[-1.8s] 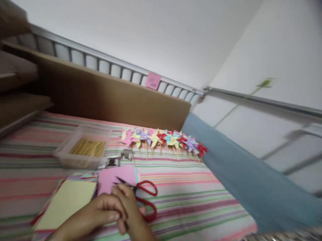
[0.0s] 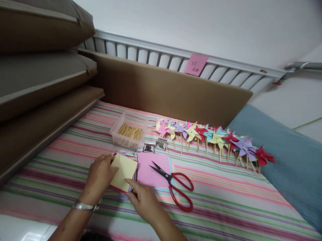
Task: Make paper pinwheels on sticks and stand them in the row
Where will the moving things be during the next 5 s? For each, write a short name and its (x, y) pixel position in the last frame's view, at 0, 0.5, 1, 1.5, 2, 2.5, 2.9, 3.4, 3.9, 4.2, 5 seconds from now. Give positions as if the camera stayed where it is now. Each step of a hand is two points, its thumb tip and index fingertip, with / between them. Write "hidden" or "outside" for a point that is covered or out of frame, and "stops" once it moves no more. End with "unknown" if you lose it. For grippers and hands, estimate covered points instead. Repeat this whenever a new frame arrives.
yellow paper square with diagonal slits: (123, 172) (124, 173) (134, 168) (152, 164) (140, 152) (132, 147) (128, 144) (126, 143) (126, 144) (123, 141) (132, 146)
red-handled scissors: (173, 181) (173, 181) (173, 181) (173, 181) (173, 181) (166, 179) (170, 182) (178, 183) (166, 180) (154, 186) (155, 189)
left hand: (114, 166)/(115, 160) (118, 165)/(120, 164) (133, 160)/(131, 158) (153, 165)/(153, 165) (139, 153)/(141, 152) (133, 149)/(135, 148) (130, 147)/(131, 147) (128, 146)/(129, 145) (128, 146)/(130, 146) (125, 144)/(126, 143) (132, 148)/(134, 149)
right hand: (128, 194)/(125, 181) (129, 194)/(125, 181) (153, 167)/(153, 160) (159, 165)/(157, 166) unknown

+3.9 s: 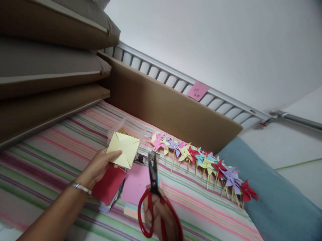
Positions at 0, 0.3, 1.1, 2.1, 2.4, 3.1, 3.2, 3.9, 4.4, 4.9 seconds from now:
yellow paper square with diagonal slits: (123, 149) (120, 146) (128, 153) (130, 156) (130, 156) (130, 160) (137, 176) (148, 178) (124, 158) (123, 159)
red-handled scissors: (155, 195) (142, 201) (141, 204) (142, 203) (142, 203) (167, 196) (171, 197) (171, 192) (143, 200) (138, 204)
left hand: (124, 152)/(125, 152) (122, 149)/(122, 149) (128, 155)/(128, 156) (131, 158)/(133, 156) (131, 157)/(133, 156) (129, 162)/(131, 160) (136, 174)/(137, 173) (153, 178)/(154, 171) (126, 160)/(129, 157) (125, 161)/(128, 158)
right hand: (155, 200)/(147, 188) (132, 209)/(132, 198) (131, 206)/(130, 201) (131, 206)/(131, 202) (130, 206)/(131, 203) (154, 194)/(156, 182) (158, 189)/(160, 180) (160, 186)/(164, 179) (135, 206)/(133, 200) (128, 211)/(128, 207)

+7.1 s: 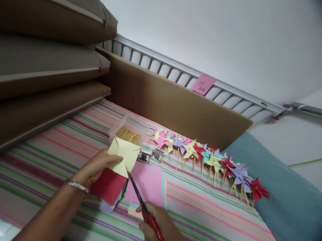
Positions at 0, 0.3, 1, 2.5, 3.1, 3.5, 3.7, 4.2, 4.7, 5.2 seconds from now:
yellow paper square with diagonal slits: (124, 156) (127, 162) (158, 180) (125, 161) (125, 160) (125, 161) (125, 161) (126, 167) (154, 194) (147, 172)
red-handled scissors: (145, 212) (171, 199) (177, 191) (142, 208) (141, 206) (141, 207) (141, 208) (174, 197) (176, 196) (170, 193)
left hand: (126, 159)/(129, 156) (128, 166)/(133, 162) (159, 179)/(160, 175) (127, 163)/(130, 159) (127, 164)/(130, 159) (126, 164)/(130, 159) (126, 164)/(130, 159) (127, 170)/(131, 166) (152, 186)/(151, 189) (150, 173)/(150, 167)
right hand: (144, 224)/(140, 208) (160, 201)/(158, 186) (166, 186)/(169, 179) (131, 212)/(131, 206) (130, 212)/(131, 209) (131, 213)/(131, 210) (130, 212)/(130, 210) (162, 204)/(160, 187) (164, 194)/(166, 181) (159, 188)/(161, 179)

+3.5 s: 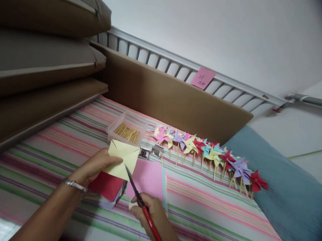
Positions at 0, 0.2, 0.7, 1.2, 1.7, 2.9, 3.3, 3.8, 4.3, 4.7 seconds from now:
yellow paper square with diagonal slits: (123, 158) (123, 159) (125, 164) (154, 190) (146, 168) (124, 157) (124, 157) (122, 156) (141, 192) (152, 183)
red-handled scissors: (141, 203) (141, 204) (174, 192) (176, 191) (170, 189) (142, 202) (142, 202) (141, 203) (174, 193) (176, 189)
left hand: (125, 162)/(129, 157) (125, 161)/(129, 157) (126, 167)/(130, 163) (152, 182)/(151, 185) (150, 169)/(150, 164) (126, 160)/(129, 157) (126, 160)/(129, 157) (123, 156)/(127, 154) (142, 192)/(147, 188) (152, 181)/(154, 182)
right hand: (131, 210)/(131, 206) (130, 209)/(131, 206) (162, 200)/(160, 183) (164, 190)/(166, 177) (159, 184)/(161, 175) (131, 209)/(130, 200) (131, 209)/(130, 201) (135, 213)/(133, 205) (161, 193)/(163, 179) (165, 186)/(167, 177)

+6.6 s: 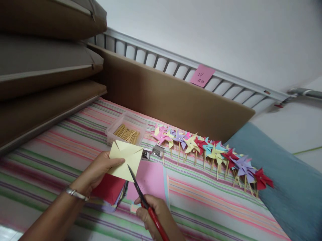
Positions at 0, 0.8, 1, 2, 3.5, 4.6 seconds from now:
yellow paper square with diagonal slits: (125, 159) (125, 159) (125, 159) (128, 154) (152, 160) (142, 166)
red-handled scissors: (145, 204) (145, 203) (146, 203) (173, 200) (187, 212) (187, 212)
left hand: (127, 161)/(130, 157) (127, 160)/(130, 157) (127, 160)/(129, 157) (129, 158)/(130, 152) (144, 167)/(143, 163) (131, 160)/(136, 152)
right hand: (135, 210)/(134, 206) (135, 210)/(133, 205) (135, 210)/(134, 204) (178, 208)/(168, 187) (161, 173)/(158, 173) (156, 183)/(150, 173)

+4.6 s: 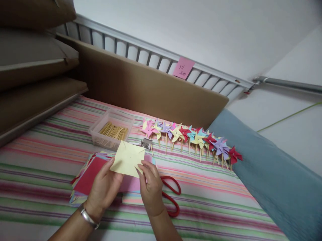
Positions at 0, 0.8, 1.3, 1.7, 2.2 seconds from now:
yellow paper square with diagonal slits: (128, 159) (128, 161) (127, 158) (135, 162) (135, 174)
left hand: (116, 156)/(121, 147) (125, 159)/(128, 157) (125, 159)/(126, 154) (132, 162)/(135, 159) (136, 172)/(138, 171)
right hand: (144, 173)/(136, 165) (145, 175)/(137, 168) (151, 162)/(147, 156) (142, 165)/(140, 162) (141, 172)/(139, 170)

